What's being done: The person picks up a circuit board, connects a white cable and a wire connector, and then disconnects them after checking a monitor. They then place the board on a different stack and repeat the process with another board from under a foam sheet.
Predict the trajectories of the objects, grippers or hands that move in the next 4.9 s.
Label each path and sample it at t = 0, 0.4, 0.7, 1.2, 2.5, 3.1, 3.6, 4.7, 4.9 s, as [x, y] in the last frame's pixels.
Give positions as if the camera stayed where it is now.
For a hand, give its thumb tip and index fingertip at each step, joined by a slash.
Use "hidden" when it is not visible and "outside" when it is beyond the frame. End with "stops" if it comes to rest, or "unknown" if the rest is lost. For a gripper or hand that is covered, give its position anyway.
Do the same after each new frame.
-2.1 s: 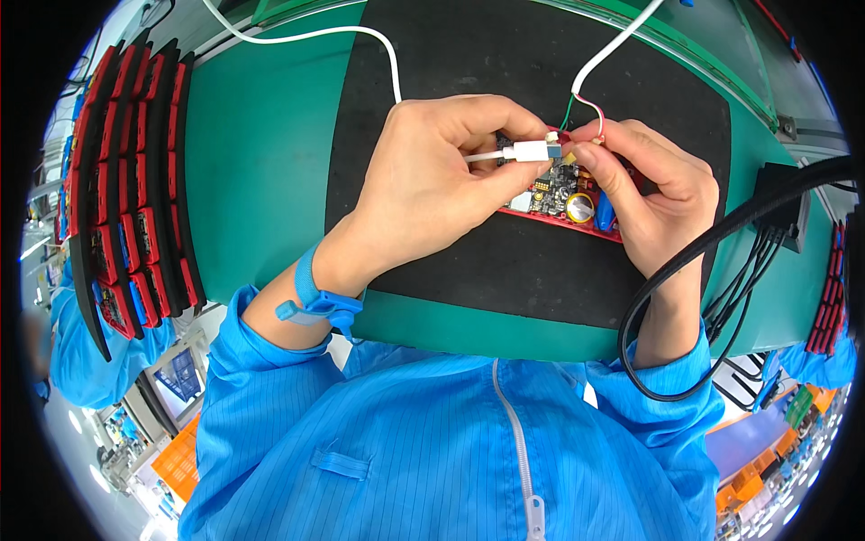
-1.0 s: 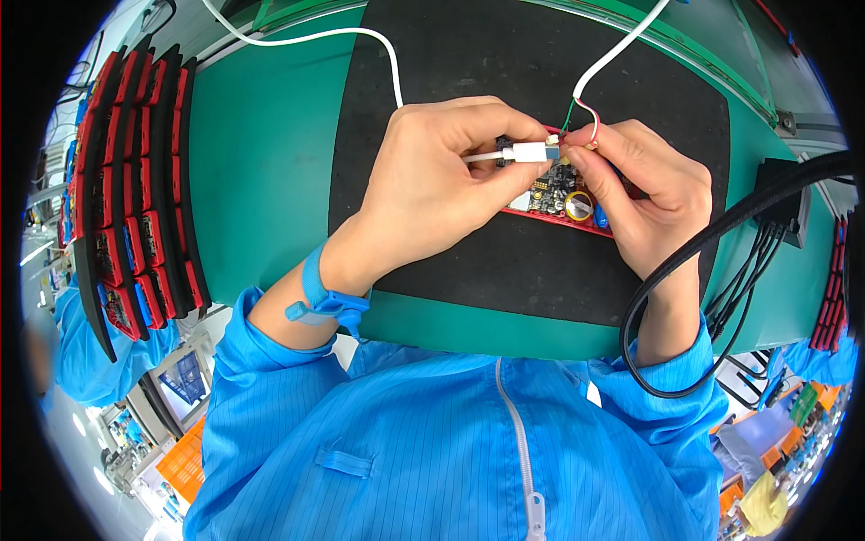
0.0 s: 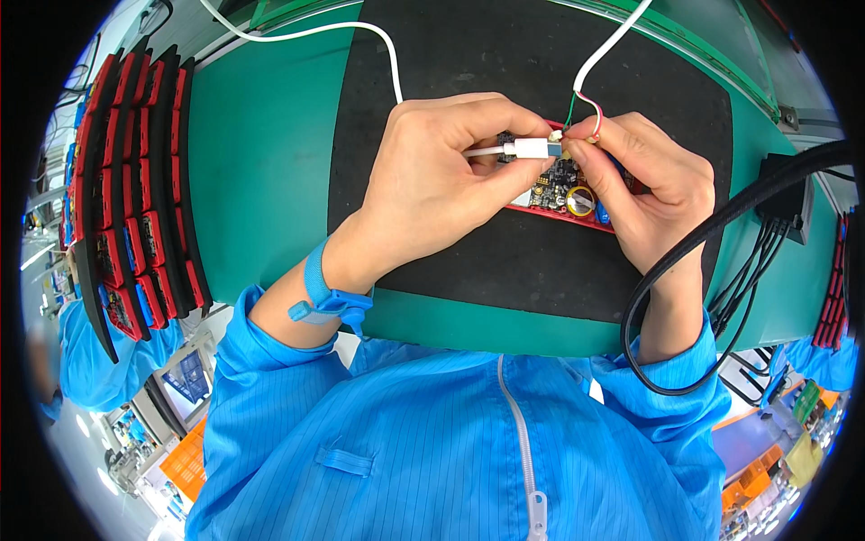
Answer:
white USB cable: [530, 149] [530, 150] [534, 151] [542, 152] [433, 120] [460, 130] [467, 142] [457, 121] [458, 119]
left hand: [524, 163]/[533, 140] [523, 163]/[535, 140] [529, 161]/[542, 140] [543, 156]/[551, 140] [424, 124]/[422, 108] [457, 133]/[454, 122] [469, 144]/[470, 134] [471, 133]/[473, 113] [470, 134]/[472, 113]
right hand: [572, 151]/[579, 130] [572, 153]/[580, 132] [574, 154]/[580, 128] [574, 150]/[578, 128] [561, 155]/[568, 143] [565, 148]/[572, 137] [557, 160]/[572, 163] [556, 150]/[558, 136] [559, 153]/[560, 137]

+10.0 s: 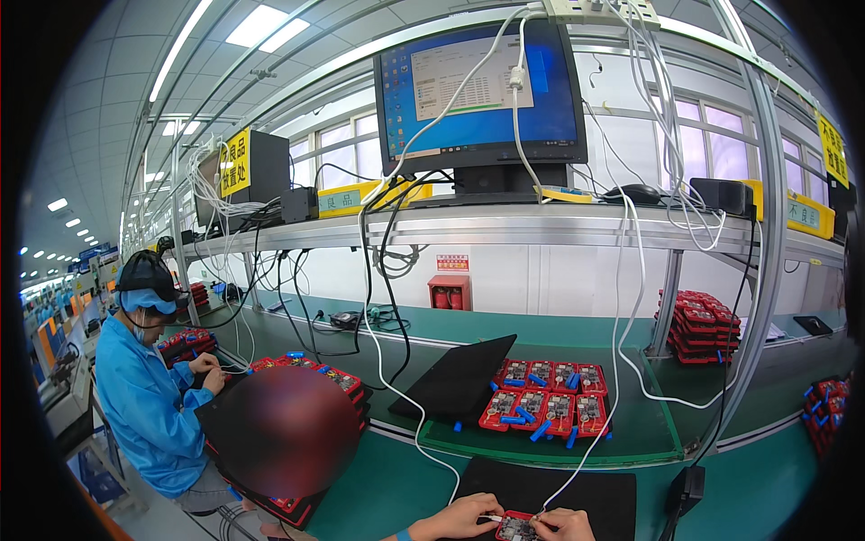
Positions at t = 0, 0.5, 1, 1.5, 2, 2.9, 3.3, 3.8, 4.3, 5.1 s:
white USB cable: [493, 517] [494, 518] [493, 513] [492, 514] [479, 501] stops
wire connector on white lead: [538, 515] [538, 517] [540, 509] [594, 484] stops
circuit board in red case: [522, 529] [522, 529] [522, 529] [522, 529] [499, 474] [468, 408] [469, 404] [463, 416] stops
black foam sheet: [456, 379] [456, 379] [456, 379] [456, 379] [456, 379] [456, 379] [456, 379] [462, 366] [546, 385] [526, 397]
left hand: [498, 524]/[501, 514] [497, 525]/[501, 514] [497, 519]/[497, 511] [497, 534]/[506, 513] [476, 490]/[495, 462] [452, 416]/[479, 408] [449, 414]/[471, 401] [477, 376]/[472, 368] [475, 416]/[485, 402] [332, 403]/[302, 383]
right hand: [534, 522]/[535, 520] [534, 522]/[536, 521] [537, 513]/[544, 516] [594, 484]/[593, 479] [592, 484]/[592, 479] [589, 488]/[590, 481] stops

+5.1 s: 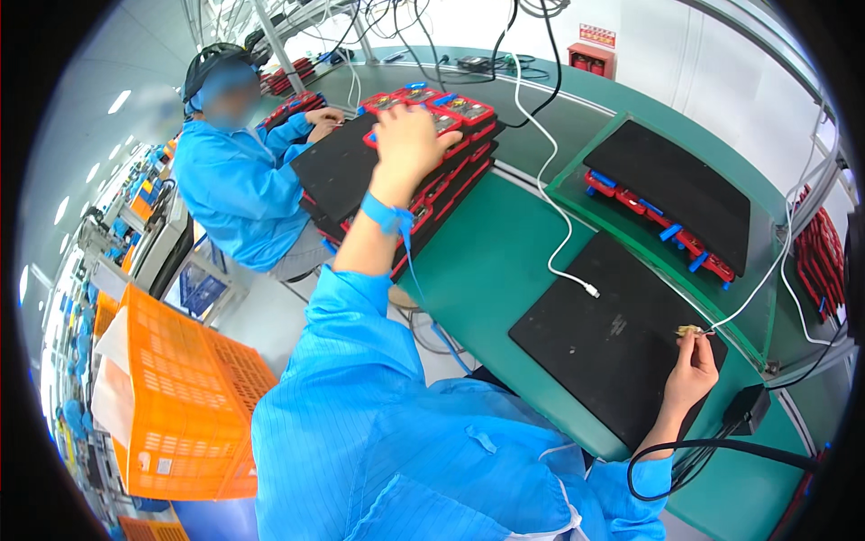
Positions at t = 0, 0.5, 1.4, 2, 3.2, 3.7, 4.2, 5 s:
wire connector on white lead: [691, 331] [690, 331] [709, 329] hidden [612, 316] [607, 319] stops
circuit board in red case: [393, 137] [496, 200] [630, 336] stops
left hand: [452, 135]/[418, 113] [493, 237]/[488, 152] [656, 384]/[736, 219] unknown
right hand: [688, 334]/[688, 327] [689, 333]/[694, 325] [701, 330]/[703, 326] [689, 338]/[691, 333] [614, 331]/[620, 324] stops

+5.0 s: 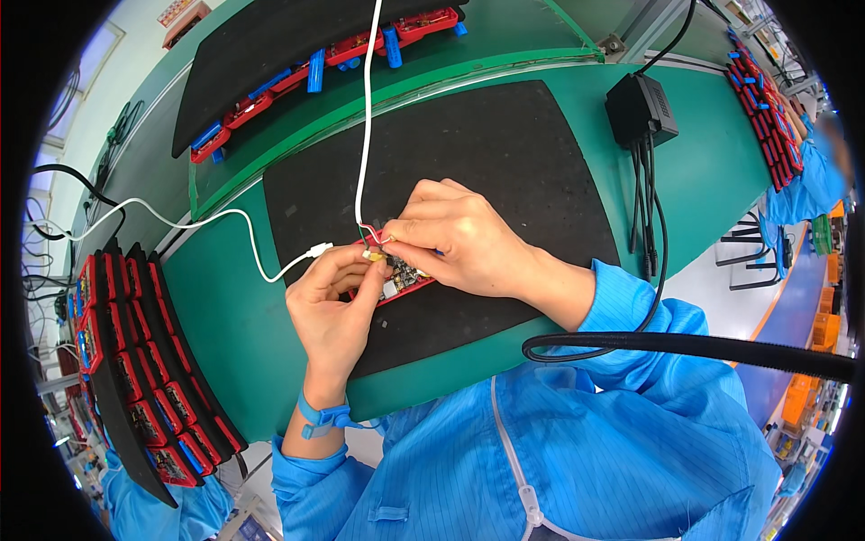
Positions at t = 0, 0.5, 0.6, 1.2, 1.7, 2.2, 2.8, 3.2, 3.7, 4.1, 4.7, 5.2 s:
white USB cable: [319, 249] [319, 249] [319, 249] [319, 249] [324, 270] [335, 280] [333, 280] [335, 280] [335, 280] [336, 278] [343, 284] [335, 277]
wire connector on white lead: [374, 249] [380, 247] [382, 248] [380, 254] [385, 246] [385, 245] [378, 235] [382, 237] [385, 240] [383, 241] [382, 240] [373, 230]
left hand: [377, 267]/[370, 252] [380, 263]/[377, 256] [382, 264]/[377, 257] [357, 270]/[346, 253] [315, 273]/[311, 259] [331, 286]/[326, 278] [326, 284]/[324, 276] [328, 284]/[325, 275] [332, 287]/[327, 272] [337, 282]/[335, 272] [345, 283]/[342, 273] [337, 276]/[335, 264]

